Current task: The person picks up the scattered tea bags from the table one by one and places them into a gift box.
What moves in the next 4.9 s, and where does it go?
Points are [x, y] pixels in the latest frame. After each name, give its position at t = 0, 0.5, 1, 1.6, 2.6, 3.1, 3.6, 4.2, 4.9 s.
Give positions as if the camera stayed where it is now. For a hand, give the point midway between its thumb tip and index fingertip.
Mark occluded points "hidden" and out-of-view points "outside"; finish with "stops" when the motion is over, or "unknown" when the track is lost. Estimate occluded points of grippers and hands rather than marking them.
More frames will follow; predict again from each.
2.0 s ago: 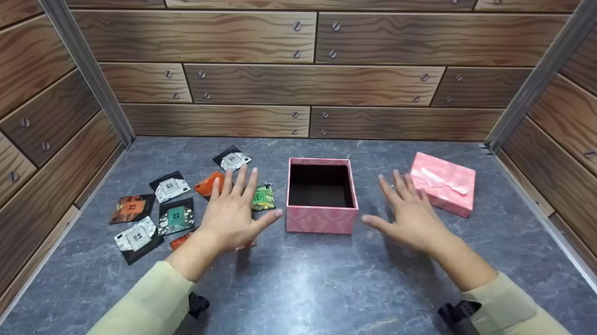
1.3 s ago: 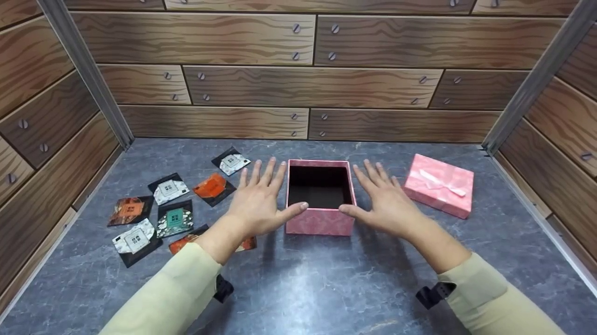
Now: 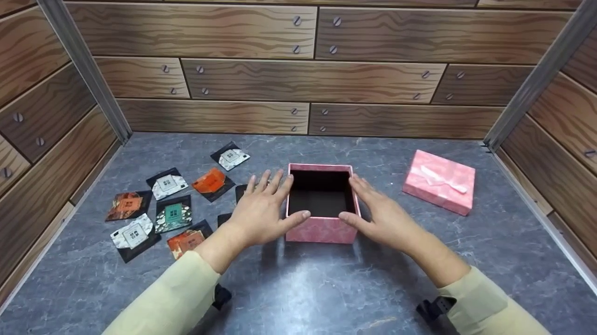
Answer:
open pink gift box: [321, 203] [322, 212] [322, 221] [324, 232] [326, 238] stops
left hand: [308, 196] [308, 206] [309, 217] [309, 228] [310, 233] unknown

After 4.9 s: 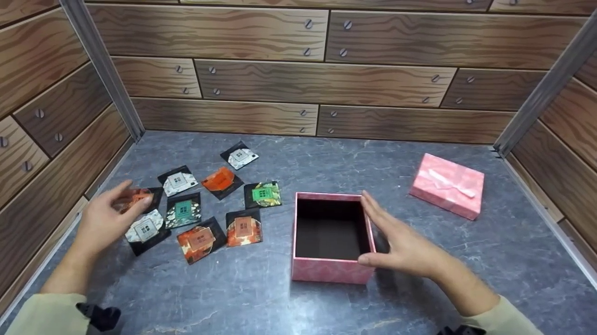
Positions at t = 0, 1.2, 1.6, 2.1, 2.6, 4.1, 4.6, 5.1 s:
white and black tea bag: [146, 231] [146, 231] [147, 228] [143, 229] [145, 200] [319, 203] [335, 221] [342, 223]
left hand: [155, 193] [157, 232] [157, 233] [153, 229] [150, 195] [322, 202] [342, 221] [346, 227]

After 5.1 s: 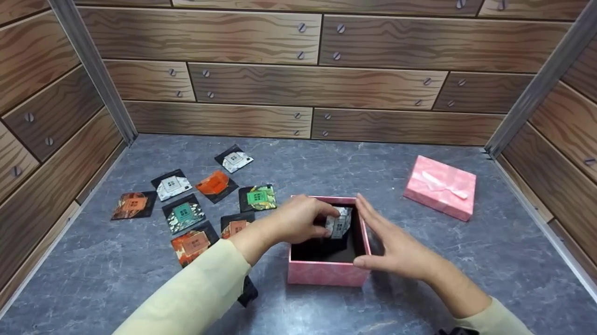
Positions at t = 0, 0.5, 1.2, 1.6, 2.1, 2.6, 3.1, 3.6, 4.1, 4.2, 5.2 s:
white and black tea bag: [337, 226] [338, 228] [336, 239] stops
left hand: [341, 230] [336, 234] [339, 233] [334, 213] [256, 167] [171, 161] [140, 182] [142, 197] [146, 205] stops

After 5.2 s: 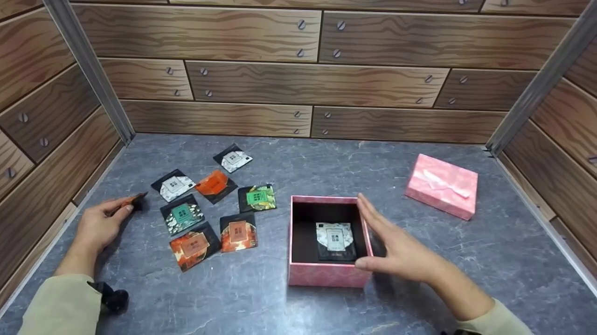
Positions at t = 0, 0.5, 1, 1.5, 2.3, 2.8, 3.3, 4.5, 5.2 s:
red-brown and black tea bag: [130, 200] [129, 194] [158, 182] [157, 183] [159, 181] [163, 187] [162, 191] [187, 151] [297, 187]
white and black tea bag: [173, 185] [173, 185] [173, 185] [173, 185] [173, 185] [186, 183] [184, 183] [178, 186] [178, 186]
left hand: [145, 205] [143, 196] [155, 187] [160, 188] [164, 184] [167, 190] [171, 197] [193, 163] [300, 186]

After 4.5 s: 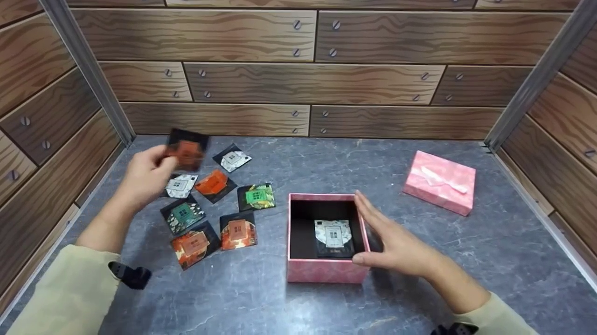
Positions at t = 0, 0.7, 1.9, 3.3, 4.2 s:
red-brown and black tea bag: [186, 151] [294, 184] [336, 232] [334, 236] [334, 236]
left hand: [192, 163] [297, 184] [344, 238] [284, 175] [170, 196]

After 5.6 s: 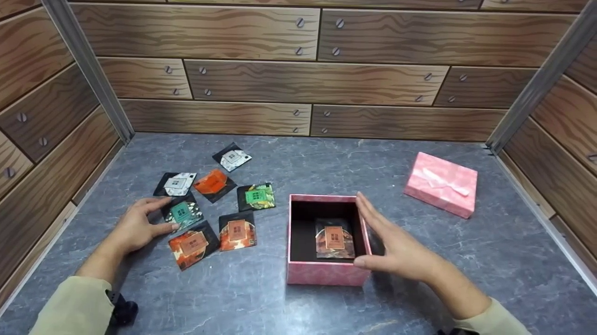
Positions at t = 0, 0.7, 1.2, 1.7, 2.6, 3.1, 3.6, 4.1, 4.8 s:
teal and black tea bag: [183, 213] [183, 210] [181, 210] [177, 199] [250, 168] [314, 196] [333, 227] [339, 234] [340, 239]
left hand: [189, 214] [189, 211] [186, 209] [183, 196] [253, 173] [314, 198] [338, 227] [344, 233] [341, 240]

